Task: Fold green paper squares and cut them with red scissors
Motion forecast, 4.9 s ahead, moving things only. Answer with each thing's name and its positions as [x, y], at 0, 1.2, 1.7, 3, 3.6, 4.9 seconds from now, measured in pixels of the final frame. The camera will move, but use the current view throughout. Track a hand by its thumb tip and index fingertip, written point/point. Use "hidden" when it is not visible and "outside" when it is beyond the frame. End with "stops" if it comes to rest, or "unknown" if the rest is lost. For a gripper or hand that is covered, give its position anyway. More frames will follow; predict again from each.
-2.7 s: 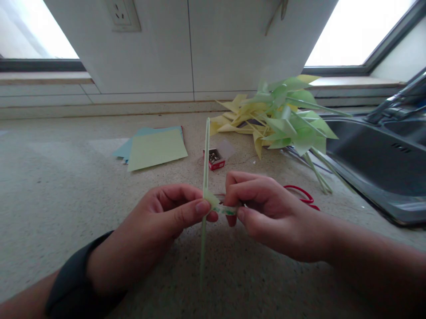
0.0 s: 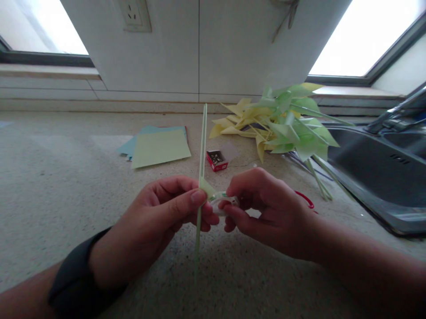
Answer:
rolled light green paper stick: [201, 191] [209, 197] [210, 200] [211, 201] [206, 195] [202, 192]
small roll of clear tape: [225, 203] [226, 205] [228, 209] [228, 201] [225, 197] [221, 190]
left hand: [212, 193]/[210, 206] [215, 201]/[212, 215] [217, 205]/[215, 218] [216, 205]/[217, 216] [216, 201]/[215, 213] [210, 194]/[206, 209]
right hand: [226, 213]/[231, 202] [230, 205]/[242, 203] [230, 208]/[245, 207] [227, 210]/[242, 205] [235, 203]/[245, 201] [232, 181]/[237, 188]

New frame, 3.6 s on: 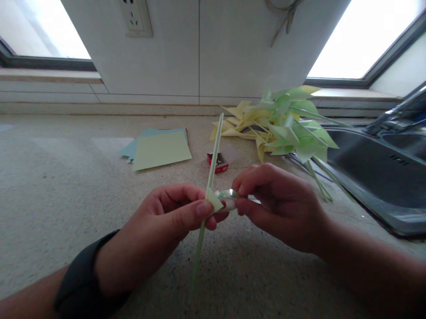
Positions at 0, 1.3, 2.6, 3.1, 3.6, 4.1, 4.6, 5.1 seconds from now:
rolled light green paper stick: [208, 197] [203, 194] [206, 200] [208, 204] [215, 204] [218, 212] [217, 212] [213, 205]
small roll of clear tape: [227, 198] [222, 192] [226, 199] [228, 203] [229, 208] [236, 214] [237, 215] [236, 211]
left hand: [217, 203]/[217, 215] [211, 196]/[208, 211] [213, 205]/[214, 214] [215, 212]/[217, 218] [220, 218]/[223, 229] [221, 225]/[222, 231] [221, 223]/[220, 224] [217, 217]/[218, 223]
right hand: [236, 205]/[246, 203] [233, 183]/[238, 190] [237, 187]/[231, 185] [231, 212]/[238, 204] [234, 215]/[248, 218] [233, 220]/[256, 228] [234, 225]/[269, 242] [233, 221]/[247, 220]

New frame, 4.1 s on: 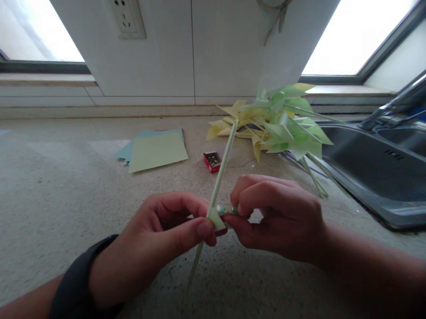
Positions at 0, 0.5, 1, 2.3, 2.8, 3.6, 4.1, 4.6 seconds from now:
rolled light green paper stick: [210, 211] [210, 211] [206, 205] [207, 205] [204, 199] [205, 193] [210, 196] [207, 194]
small roll of clear tape: [228, 213] [230, 213] [229, 209] [227, 210] [224, 205] [216, 195] stops
left hand: [214, 224]/[215, 230] [213, 221]/[213, 222] [210, 216]/[211, 222] [212, 216]/[214, 224] [205, 216]/[209, 218] [208, 208]/[213, 207] [203, 213]/[209, 211] [205, 211]/[211, 208]
right hand: [226, 218]/[247, 226] [226, 224]/[261, 239] [226, 220]/[239, 218] [223, 217]/[242, 213] [237, 199]/[242, 203] [228, 198]/[233, 198] [225, 191]/[229, 197] [225, 193]/[228, 197]

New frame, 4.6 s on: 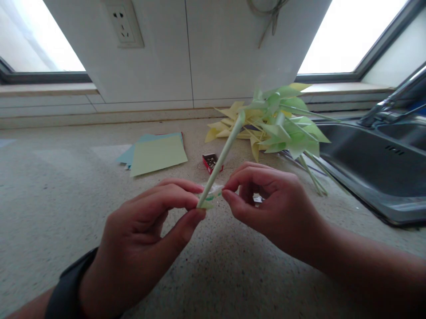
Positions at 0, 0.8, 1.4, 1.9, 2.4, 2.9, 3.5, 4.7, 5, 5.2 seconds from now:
rolled light green paper stick: [204, 195] [178, 190] [177, 190] [184, 191] [195, 200] [197, 202] [195, 202] [195, 199] [191, 193] [188, 187]
small roll of clear tape: [210, 195] [208, 187] [207, 188] [243, 164] [225, 190] [220, 190] [218, 186] [223, 187] [223, 188] [216, 192]
left hand: [203, 212]/[209, 209] [188, 187]/[183, 189] [185, 184]/[182, 189] [193, 184]/[189, 194] [203, 193]/[200, 209] [206, 200]/[205, 212] [205, 197]/[203, 208] [204, 194]/[202, 205] [199, 190]/[198, 200] [195, 189]/[197, 196]
right hand: [222, 194]/[225, 197] [229, 180]/[238, 187] [224, 198]/[214, 187] [244, 173]/[239, 166] [231, 205]/[224, 206] [225, 212]/[209, 205] [228, 210]/[214, 206] [227, 192]/[224, 185] [227, 190]/[221, 172] [213, 193]/[211, 168]

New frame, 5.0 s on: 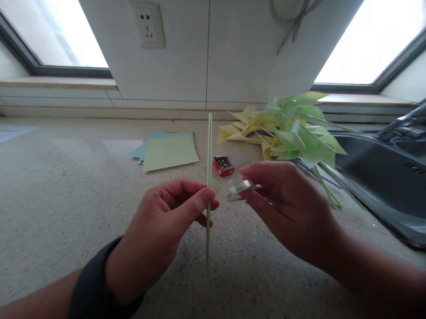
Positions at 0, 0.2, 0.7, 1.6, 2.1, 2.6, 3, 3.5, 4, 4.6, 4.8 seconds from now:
rolled light green paper stick: [209, 192] [207, 187] [214, 196] [211, 192] [208, 189] [207, 189] [212, 198] [214, 199] stops
small roll of clear tape: [242, 191] [233, 194] [231, 208] [230, 204] [226, 194] [233, 183] [234, 189] [235, 189] stops
left hand: [217, 190]/[215, 200] [215, 189]/[216, 196] [223, 195]/[225, 205] [220, 192]/[221, 204] [216, 187]/[217, 197] [215, 185]/[214, 193] [221, 193]/[219, 206] [223, 197]/[222, 208] [222, 198]/[222, 204] [224, 200]/[224, 205] [225, 201]/[226, 206]
right hand: [243, 193]/[241, 175] [230, 195]/[229, 170] [240, 191]/[226, 184] [247, 181]/[244, 189] [239, 195]/[243, 168] [240, 193]/[238, 181] [245, 205]/[228, 199] [239, 204]/[226, 198] [238, 204]/[227, 197] [237, 205]/[228, 202] [238, 206]/[226, 199]

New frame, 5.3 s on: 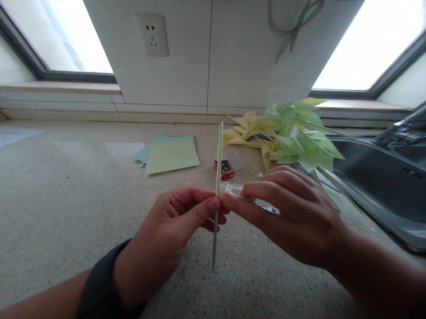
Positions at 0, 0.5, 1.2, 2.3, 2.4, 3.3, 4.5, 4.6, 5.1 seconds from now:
left hand: [224, 199]/[229, 207] [228, 199]/[231, 194] [227, 203]/[231, 198] [234, 217]/[234, 192] [232, 215]/[232, 192] [228, 212]/[221, 191] [236, 214]/[233, 191] [234, 213]/[233, 190] [229, 210]/[231, 189]
right hand: [245, 210]/[226, 200] [240, 207]/[229, 200] [247, 211]/[227, 200] [249, 214]/[226, 204] [249, 212]/[226, 204] [249, 206]/[226, 198] [254, 217]/[232, 206] [252, 214]/[231, 203] [247, 207]/[227, 200]

